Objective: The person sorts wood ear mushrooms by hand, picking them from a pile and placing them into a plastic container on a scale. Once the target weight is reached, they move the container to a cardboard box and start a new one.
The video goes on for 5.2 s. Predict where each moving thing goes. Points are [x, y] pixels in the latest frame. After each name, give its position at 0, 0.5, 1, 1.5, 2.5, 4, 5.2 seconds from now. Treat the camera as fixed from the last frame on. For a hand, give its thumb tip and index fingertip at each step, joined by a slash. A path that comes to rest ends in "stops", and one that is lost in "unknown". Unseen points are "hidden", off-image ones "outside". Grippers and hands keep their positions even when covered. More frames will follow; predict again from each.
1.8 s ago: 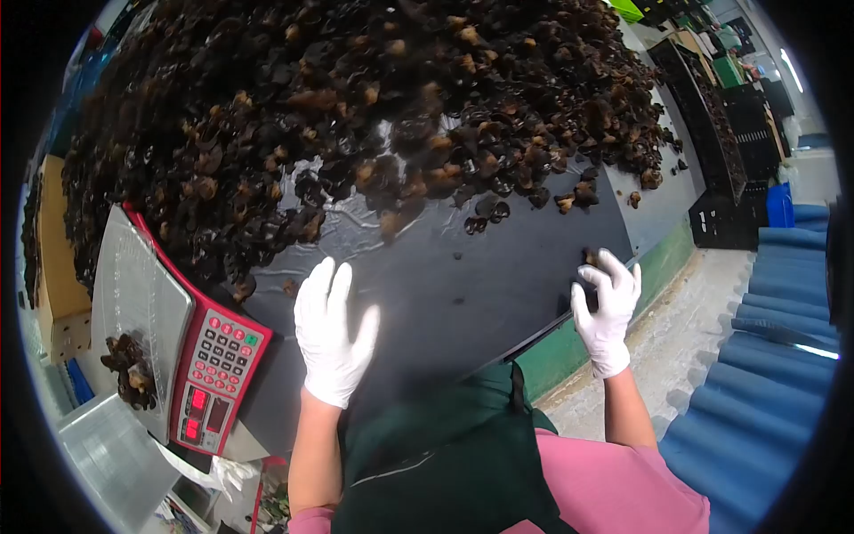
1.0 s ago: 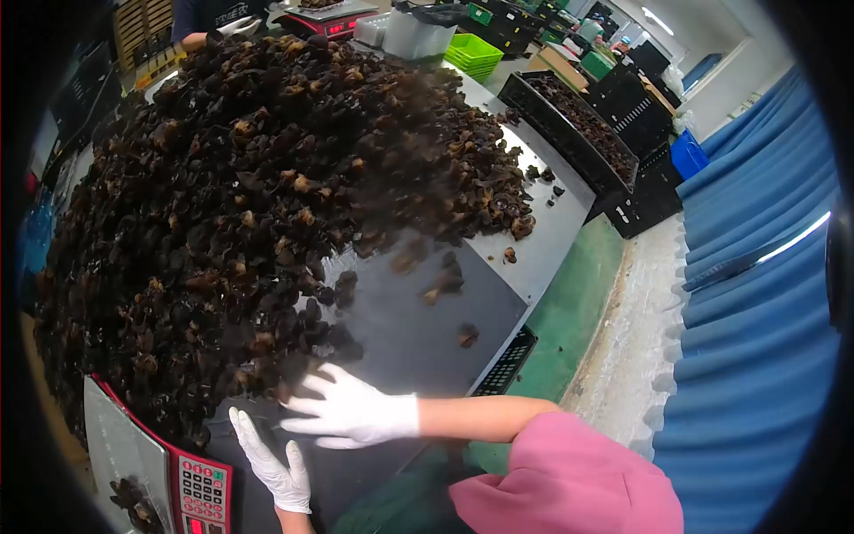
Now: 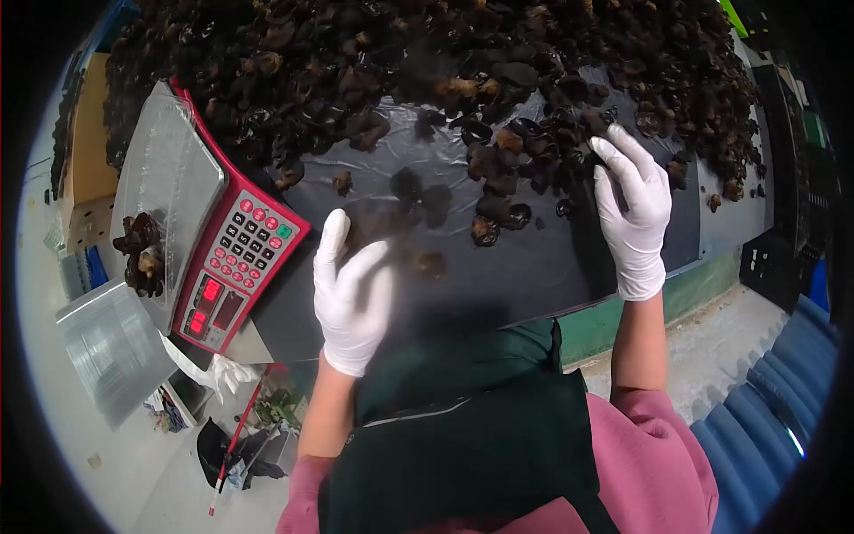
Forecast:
handful of wood ear mushrooms: hidden hidden hidden hidden [384, 364] [377, 343] [434, 340]
left hand: [378, 271]/[381, 245] [367, 302]/[371, 285] [371, 250]/[355, 223] [347, 317]/[386, 313] [378, 345]/[382, 326] [351, 308]/[400, 306] [417, 298]/[463, 308]
right hand: [601, 170]/[596, 142] [446, 218]/[431, 195] [437, 205]/[414, 193] [415, 338]/[388, 312] [389, 312]/[371, 287] [410, 248]/[396, 226] [517, 212]/[523, 201]

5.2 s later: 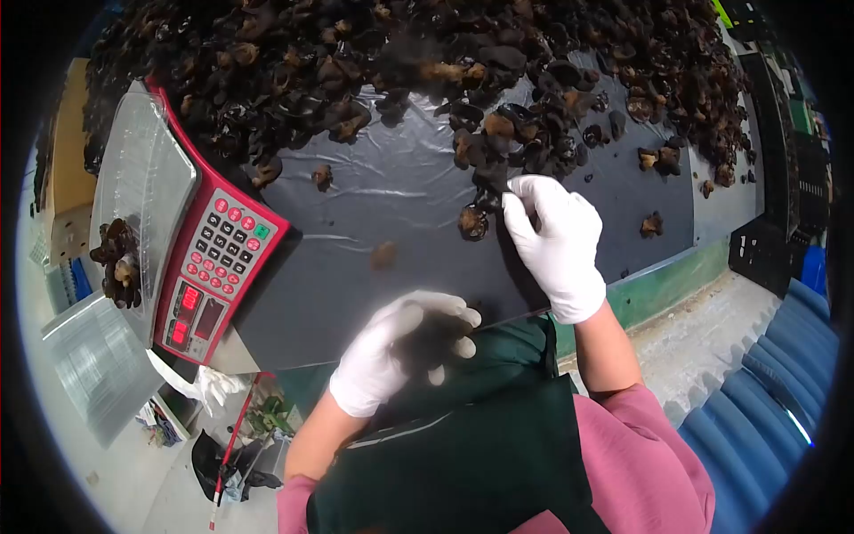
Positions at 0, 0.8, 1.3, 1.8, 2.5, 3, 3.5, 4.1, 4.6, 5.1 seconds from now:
handful of wood ear mushrooms: [427, 342] [441, 324] [439, 329] [470, 315] [427, 263] [427, 261] [454, 274] [434, 268] [141, 267] [113, 188]
left hand: [407, 297]/[455, 306] [420, 277]/[468, 298] [420, 284]/[470, 293] [437, 280]/[498, 286] [409, 222]/[464, 223] [411, 210]/[468, 203] [451, 234]/[489, 225] [420, 228]/[474, 203] [90, 259]/[133, 184] [117, 195]/[95, 160]
right hand: [509, 202]/[516, 190] [529, 191]/[511, 195] [441, 207]/[449, 187] [556, 171]/[563, 150] [557, 230]/[544, 215] [568, 151]/[549, 154] [586, 155]/[585, 136] [540, 146]/[537, 131] [250, 111]/[241, 102] [116, 106]/[108, 101]

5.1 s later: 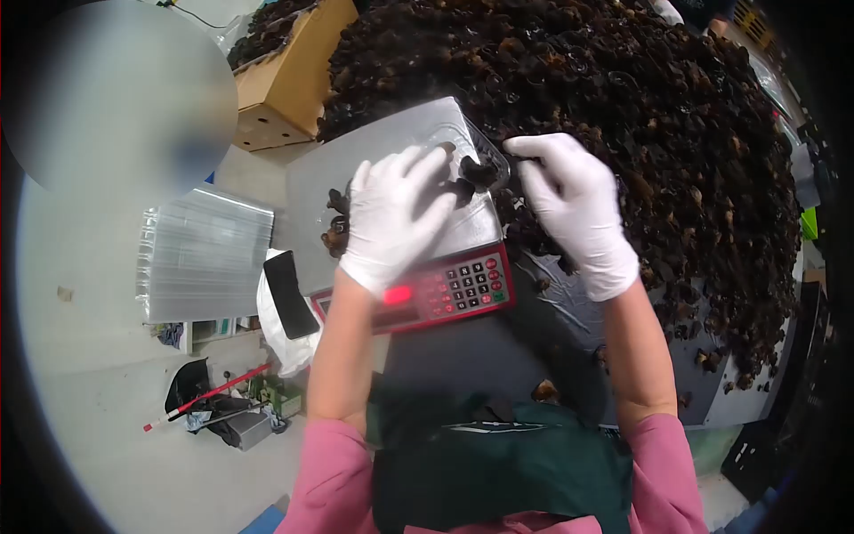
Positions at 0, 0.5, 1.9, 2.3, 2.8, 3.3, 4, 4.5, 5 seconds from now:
handful of wood ear mushrooms: hidden hidden hidden [599, 398] hidden hidden hidden hidden [582, 366]
left hand: [445, 198]/[439, 150] [440, 223]/[442, 214] [579, 347]/[594, 329] [619, 368]/[616, 390] [611, 363]/[609, 383] [608, 361]/[606, 380] [602, 344]/[604, 367] [585, 328]/[589, 352] [600, 338]/[606, 359]
right hand: [527, 166]/[521, 153] [732, 336]/[730, 329] [685, 368]/[686, 350] [652, 376]/[659, 364] [663, 368]/[665, 359] [657, 356]/[659, 348] [644, 339]/[645, 332] [617, 330]/[625, 316] [660, 326]/[664, 322]

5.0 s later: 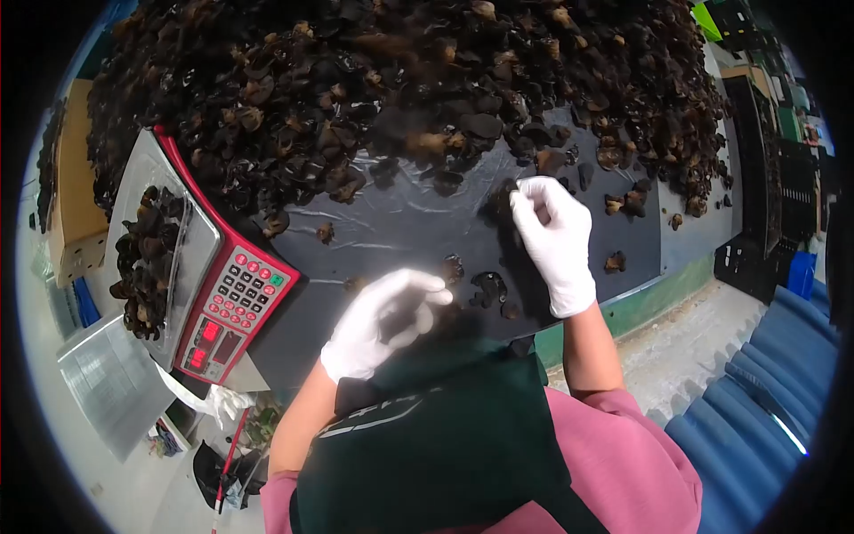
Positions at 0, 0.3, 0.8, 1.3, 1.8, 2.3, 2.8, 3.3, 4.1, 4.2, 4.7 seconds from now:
handful of wood ear mushrooms: [400, 315] [404, 312] [401, 307] [408, 306] [409, 309] [427, 331] [420, 323] [414, 305] [416, 302] [418, 300] [433, 293]
left hand: [404, 272]/[440, 285] [400, 268]/[436, 283] [388, 261]/[423, 271] [392, 276]/[423, 275] [390, 267]/[429, 268] [421, 299]/[456, 307] [422, 307]/[445, 305] [399, 257]/[438, 262] [402, 268]/[439, 261] [404, 261]/[439, 261] [410, 251]/[458, 246]
right hand: [513, 201]/[518, 193] [464, 190]/[467, 175] [493, 158]/[497, 135] [504, 152]/[505, 141] [503, 173]/[490, 188] [533, 205]/[530, 190] [522, 195]/[512, 196] [486, 259]/[470, 249] [561, 165]/[570, 140] [557, 160]/[562, 153] [510, 254]/[502, 233]

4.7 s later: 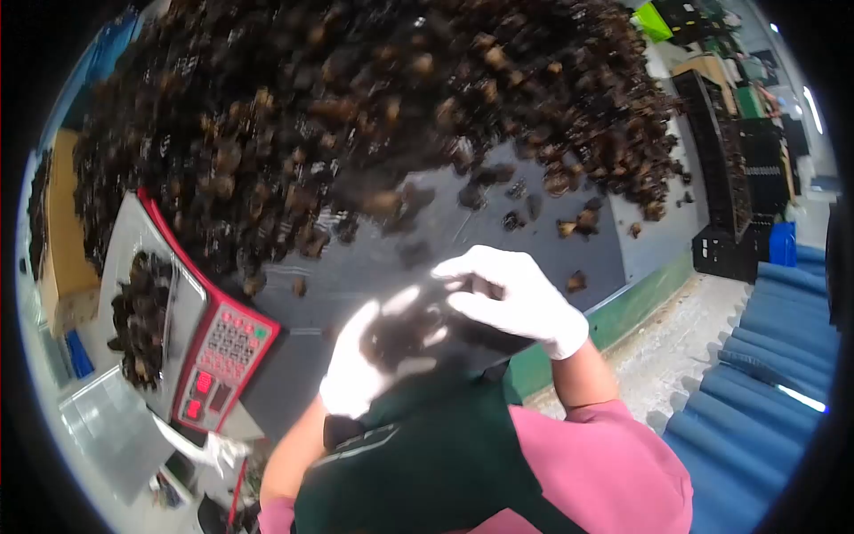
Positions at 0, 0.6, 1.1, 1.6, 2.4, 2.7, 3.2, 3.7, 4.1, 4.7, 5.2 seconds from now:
handful of wood ear mushrooms: [400, 334] [392, 349] [388, 349] [394, 357] [386, 362] [383, 355] [150, 282] stops
left hand: [372, 300]/[417, 290] [378, 319]/[412, 311] [367, 321]/[401, 314] [405, 364]/[411, 325] [382, 331]/[394, 317] [368, 339]/[394, 325] [143, 288]/[123, 267] [326, 385]/[305, 348] [418, 372]/[381, 296] [547, 361]/[559, 304] [517, 331]/[516, 309]
right hand: [458, 293]/[449, 275] [477, 260]/[468, 258] [474, 268]/[476, 257] [450, 290]/[445, 271] [397, 364]/[383, 329] [398, 354]/[385, 303] [418, 313]/[403, 280] [538, 283]/[543, 256] [541, 232]/[570, 204] [534, 335]/[540, 311] [552, 288]/[539, 276]

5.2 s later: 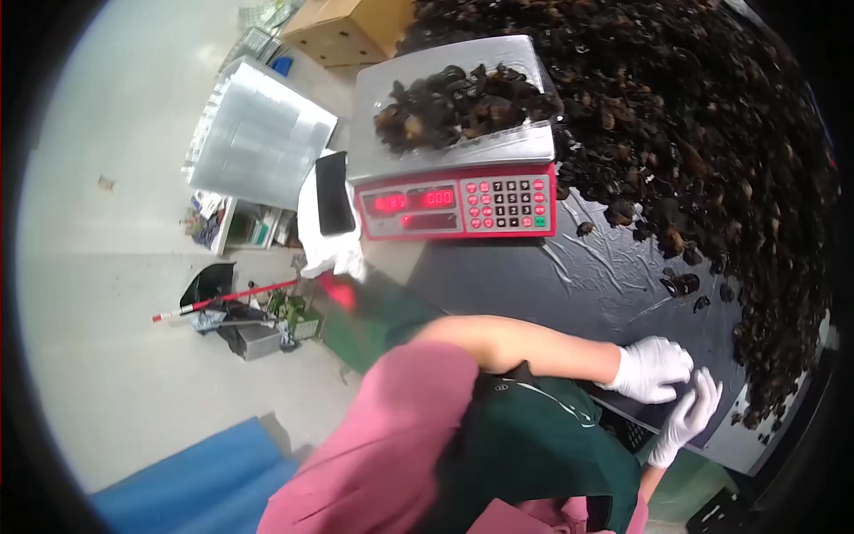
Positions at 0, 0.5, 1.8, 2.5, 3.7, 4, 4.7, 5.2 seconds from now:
clear plastic container: [464, 107] [464, 107] [354, 12] [319, 10] [323, 3] stops
left hand: [665, 395]/[676, 381] [568, 296]/[586, 272] [292, 44]/[298, 41] [313, 7]/[296, 30] [621, 209]/[629, 162] [651, 209]/[657, 175] [586, 323]/[605, 323] [551, 267]/[557, 259]
right hand: [697, 391]/[700, 376] [718, 181]/[717, 165] outside [362, 8]/[364, 16] [652, 124]/[660, 94] [655, 253]/[662, 232] [726, 317]/[743, 295] [690, 371]/[696, 361]

